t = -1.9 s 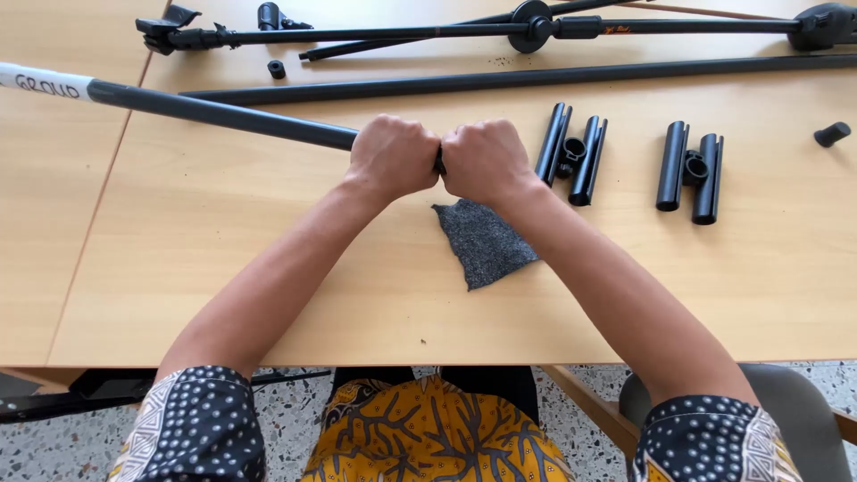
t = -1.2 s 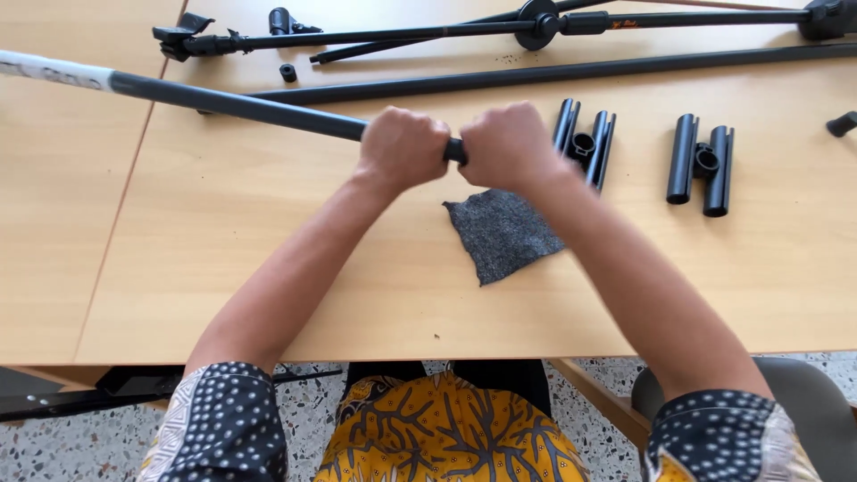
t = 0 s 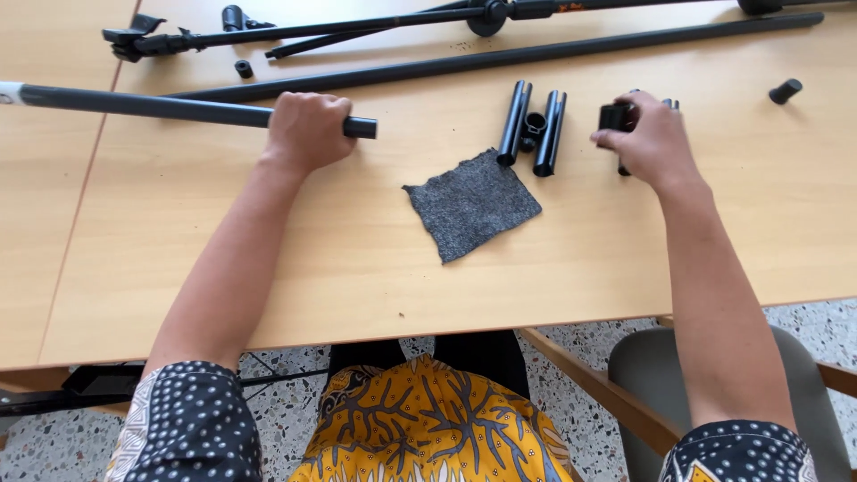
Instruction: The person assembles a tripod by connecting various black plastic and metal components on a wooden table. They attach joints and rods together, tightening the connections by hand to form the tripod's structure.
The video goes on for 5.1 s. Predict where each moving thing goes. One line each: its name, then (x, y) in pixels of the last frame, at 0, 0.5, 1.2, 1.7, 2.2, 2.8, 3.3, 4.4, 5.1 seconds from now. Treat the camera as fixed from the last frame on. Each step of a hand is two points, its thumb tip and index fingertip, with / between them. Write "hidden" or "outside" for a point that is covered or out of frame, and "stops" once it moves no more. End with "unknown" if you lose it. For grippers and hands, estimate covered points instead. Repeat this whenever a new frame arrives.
dark grey tube with white label: (87, 102) (105, 102) (128, 114) (90, 128) (28, 121) outside stops
short black clamp collar: (617, 118) (729, 137) (699, 142) (699, 142) (699, 142) (699, 142) (699, 142) (699, 142) hidden
black rubber end cap: (785, 91) (785, 91) (783, 98) (760, 92) (724, 118) (717, 98) (717, 98) hidden hidden
black boom stand with round pivot: (487, 13) (487, 13) (487, 13) (487, 13) (487, 13) (487, 13) (492, 16) (503, 31) (487, 11)
black spring clip holder: (134, 39) (134, 39) (134, 39) (134, 39) (134, 39) (134, 39) (134, 39) (152, 72) (146, 42)
thin black rod with threaded tip: (451, 9) (451, 9) (451, 9) (451, 9) (451, 9) (451, 9) (451, 9) (467, 16) outside
left hand: (346, 129)/(334, 126) (323, 129)/(317, 121) (325, 141)/(328, 106) (275, 152)/(267, 149) (253, 156)/(262, 138) (275, 109)/(266, 97) (213, 98)/(217, 93) (169, 73)/(120, 63) (157, 32)/(146, 34)
right hand: (589, 140)/(615, 103) (716, 135)/(741, 120) (764, 105)/(798, 91) (741, 92)/(759, 78) (718, 110)/(721, 87) (491, 68)/(495, 40) (501, 34)/(510, 5) (530, 50)/(529, 33) (333, 38)/(331, 7)

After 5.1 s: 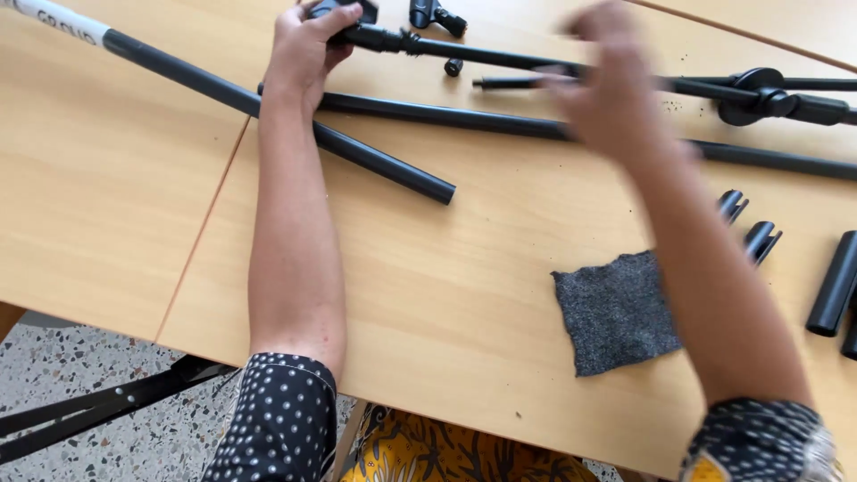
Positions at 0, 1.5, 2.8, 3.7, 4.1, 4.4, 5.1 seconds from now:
black boom stand with round pivot: (757, 98) (763, 108) (762, 110) (773, 108) (768, 109) stops
black spring clip holder: (341, 16) (382, 45) (374, 43) (353, 46) (340, 40) (352, 27) (369, 12)
left hand: (356, 8)/(339, 2) (399, 64)/(408, 41) (395, 63)/(398, 38) (377, 41)/(364, 17) (324, 3)/(335, 42) (328, 0)/outside (414, 33)/(393, 70)
right hand: (547, 70)/(563, 35) (413, 60)/(426, 42) (414, 56)/(427, 39) (418, 42)/(430, 27) (416, 46)/(428, 28) (415, 50)/(427, 32) (412, 55)/(426, 40)

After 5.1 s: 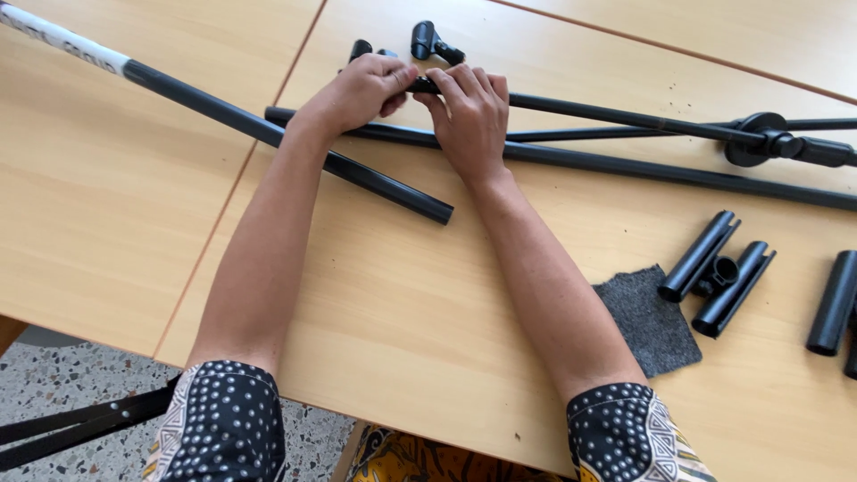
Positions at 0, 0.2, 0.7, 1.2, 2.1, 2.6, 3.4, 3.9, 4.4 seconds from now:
left hand: (417, 67)/(397, 101) (418, 47)/(377, 108) (407, 66)/(410, 78) (416, 92)/(415, 86) (409, 93)/(415, 54) (411, 83)/(410, 101) (408, 82)/(411, 83) (408, 96)/(412, 88) (415, 95)/(416, 93)
right hand: (415, 87)/(428, 74) (413, 90)/(428, 74) (417, 88)/(429, 75) (416, 95)/(428, 75) (420, 89)/(430, 76) (419, 91)/(429, 77) (417, 96)/(430, 77) (416, 99)/(429, 80) outside

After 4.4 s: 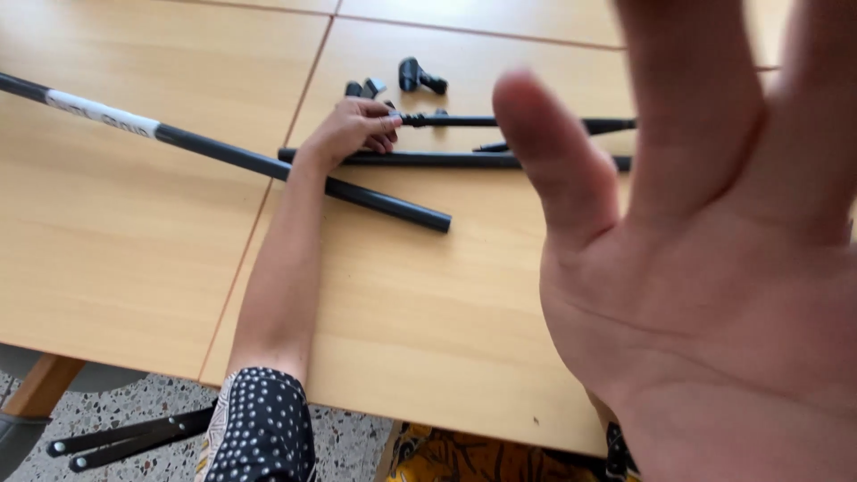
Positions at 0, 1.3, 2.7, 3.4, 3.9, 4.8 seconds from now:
left hand: (401, 121)/(403, 119) (401, 119)/(401, 117) (399, 122)/(399, 117) (397, 124)/(397, 121) (396, 126)/(397, 121) (381, 100)/(385, 128)
right hand: (502, 22)/outside (600, 105)/(615, 87) (592, 124)/(600, 115) (606, 120)/(614, 113) (569, 39)/(579, 25) (449, 133)/(449, 113)

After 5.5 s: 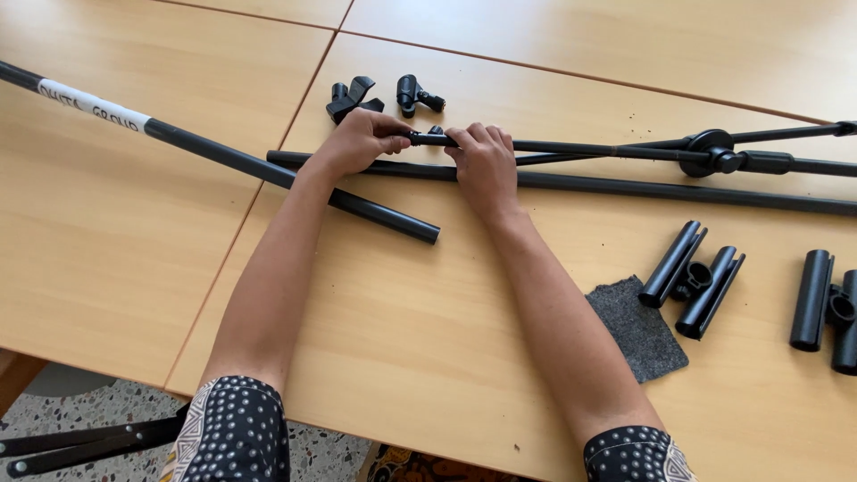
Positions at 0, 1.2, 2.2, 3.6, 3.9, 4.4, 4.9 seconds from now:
black boom stand with round pivot: (710, 154) (707, 156) (706, 157) (692, 157) stops
left hand: (409, 144)/(414, 129) (410, 148)/(408, 141) (406, 137)/(414, 132) (426, 117)/(425, 111) (615, 178)/(611, 135) (570, 152)/(588, 147) (564, 149)/(577, 144)
right hand: (445, 148)/(447, 133) (449, 146)/(446, 130) (449, 145)/(447, 129) (688, 166)/(711, 155) (688, 165)/(712, 156) (692, 164)/(715, 163) (693, 164)/(710, 163)

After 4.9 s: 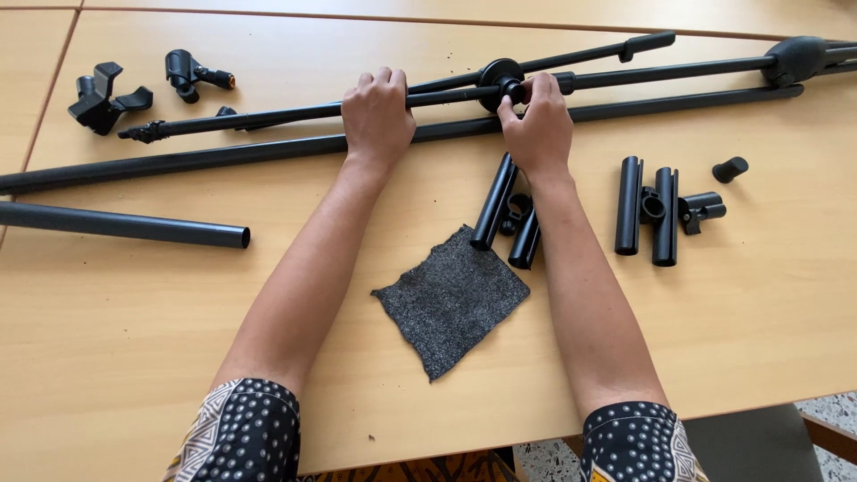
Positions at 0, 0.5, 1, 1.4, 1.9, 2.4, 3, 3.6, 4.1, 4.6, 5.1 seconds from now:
black boom stand with round pivot: (502, 86) (502, 85) (503, 87) (503, 90) (498, 89) (478, 90) (398, 106) (397, 104) (398, 101) (384, 94) (363, 108)
thin black rod with threaded tip: (463, 80) (463, 80) (463, 83) (464, 85) (465, 79) (504, 72) (513, 76) (522, 73) (547, 64) (581, 62) (574, 72)
left hand: (385, 107)/(396, 99) (227, 78)/(235, 83) (256, 104)/(234, 115) (277, 111)/(265, 129) (309, 104)/(307, 104) (379, 83)/(374, 73) (355, 92)/(380, 76) (348, 95)/(367, 77) (382, 97)/(387, 73) (369, 95)/(373, 67) (348, 106)/(352, 84)
right hand: (506, 99)/(522, 95) (507, 95)/(520, 92) (509, 96)/(522, 94) (510, 98)/(522, 98) (504, 99)/(515, 97) (482, 100)/(493, 92) (405, 131)/(409, 110) (432, 82)/(420, 86) (468, 80)/(445, 80) (480, 76)/(461, 73) (477, 94)/(452, 90)

